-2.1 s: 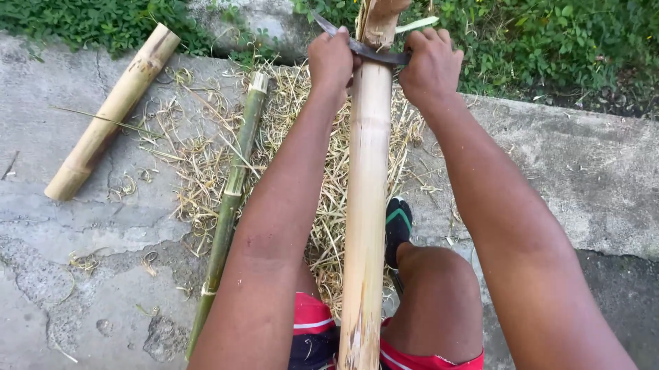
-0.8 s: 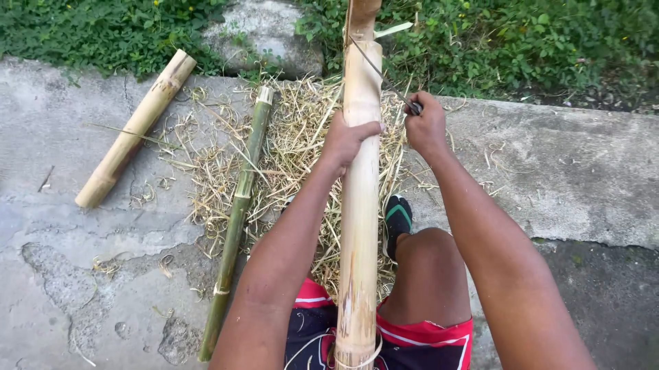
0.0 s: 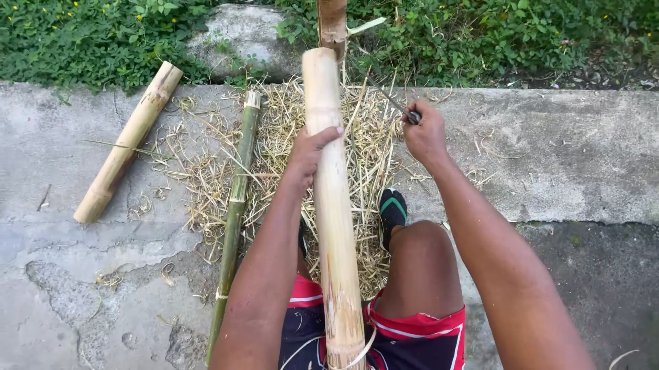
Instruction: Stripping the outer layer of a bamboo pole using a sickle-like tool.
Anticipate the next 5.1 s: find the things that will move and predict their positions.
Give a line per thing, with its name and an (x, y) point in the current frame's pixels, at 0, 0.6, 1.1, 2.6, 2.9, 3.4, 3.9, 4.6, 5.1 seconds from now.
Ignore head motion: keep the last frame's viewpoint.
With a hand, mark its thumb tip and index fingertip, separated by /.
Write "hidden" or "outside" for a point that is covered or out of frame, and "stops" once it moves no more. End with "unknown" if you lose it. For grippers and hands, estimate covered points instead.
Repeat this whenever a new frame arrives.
long thick pale bamboo pole: (334, 208) (345, 195) (348, 187) (346, 173) (346, 173) (346, 173) (346, 173) (346, 173) (352, 196)
curved metal sickle knife: (399, 107) (406, 99) (344, 66) (341, 43) (342, 47) (342, 46) (348, 16) (348, 26) (344, 81)
left hand: (341, 131)/(332, 126) (355, 117)/(348, 113) (363, 118)/(337, 98) (302, 19)/(313, 37) (301, 20)/(313, 38) (299, 20)/(313, 37) outside/(319, 8) (327, 43)/(322, 51) (366, 145)/(349, 127)
right hand: (407, 123)/(408, 119) (402, 108)/(401, 105) (381, 74)/(377, 66) (380, 47)/(374, 36) (379, 45)/(374, 41) (373, 46)/(375, 44) (387, 26)/(379, 19) (385, 30)/(382, 28) (385, 88)/(377, 79)

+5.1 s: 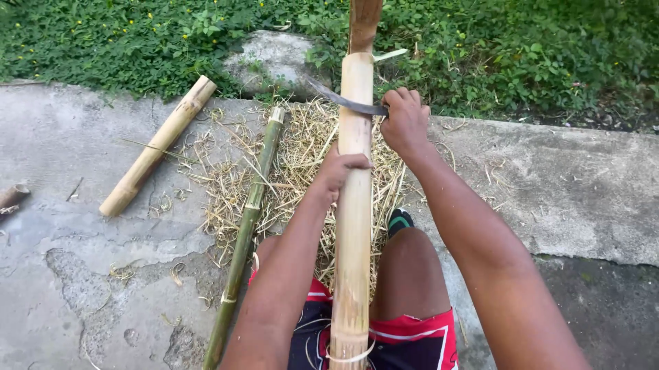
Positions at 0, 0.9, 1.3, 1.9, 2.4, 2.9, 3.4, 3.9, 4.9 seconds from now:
long thick pale bamboo pole: (353, 211) (360, 197) stops
curved metal sickle knife: (355, 106) (358, 82) (357, 59) (358, 55) (357, 55) (356, 55) (359, 43) (358, 78) (366, 45)
left hand: (370, 164)/(356, 147) (340, 79)/(338, 98) (325, 37)/(335, 56) (326, 32)/(336, 49) (328, 41)/(341, 56) (326, 41)/(338, 55) (327, 26)/(337, 44) (330, 50)/(338, 66) (335, 20)/(344, 39)
right hand: (391, 115)/(385, 106) (396, 82)/(393, 79) (393, 56)/(392, 57) (399, 55)/(393, 49) (398, 54)/(396, 46) (400, 53)/(395, 46) (401, 45)/(395, 41) (390, 86)/(386, 79) (398, 53)/(394, 45)

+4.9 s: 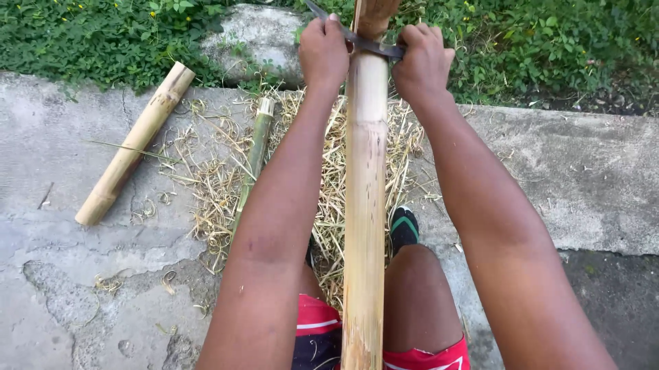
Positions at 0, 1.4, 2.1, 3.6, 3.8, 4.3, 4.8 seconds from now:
long thick pale bamboo pole: (366, 214) (366, 214) (354, 248) (369, 217) stops
curved metal sickle knife: (369, 46) (371, 55) (426, 192) (365, 56) (367, 89) (374, 52) (371, 68)
left hand: (331, 18)/(343, 40) (336, 28)/(347, 51) (371, 235)/(352, 208) (329, 29)/(339, 48) (331, 62)/(341, 81) (334, 28)/(345, 44) (337, 38)/(348, 59)
right hand: (406, 54)/(401, 45) (405, 61)/(400, 56) (416, 205)/(416, 204) (405, 57)/(403, 53) (414, 89)/(407, 84) (419, 54)/(411, 49) (411, 66)/(408, 65)

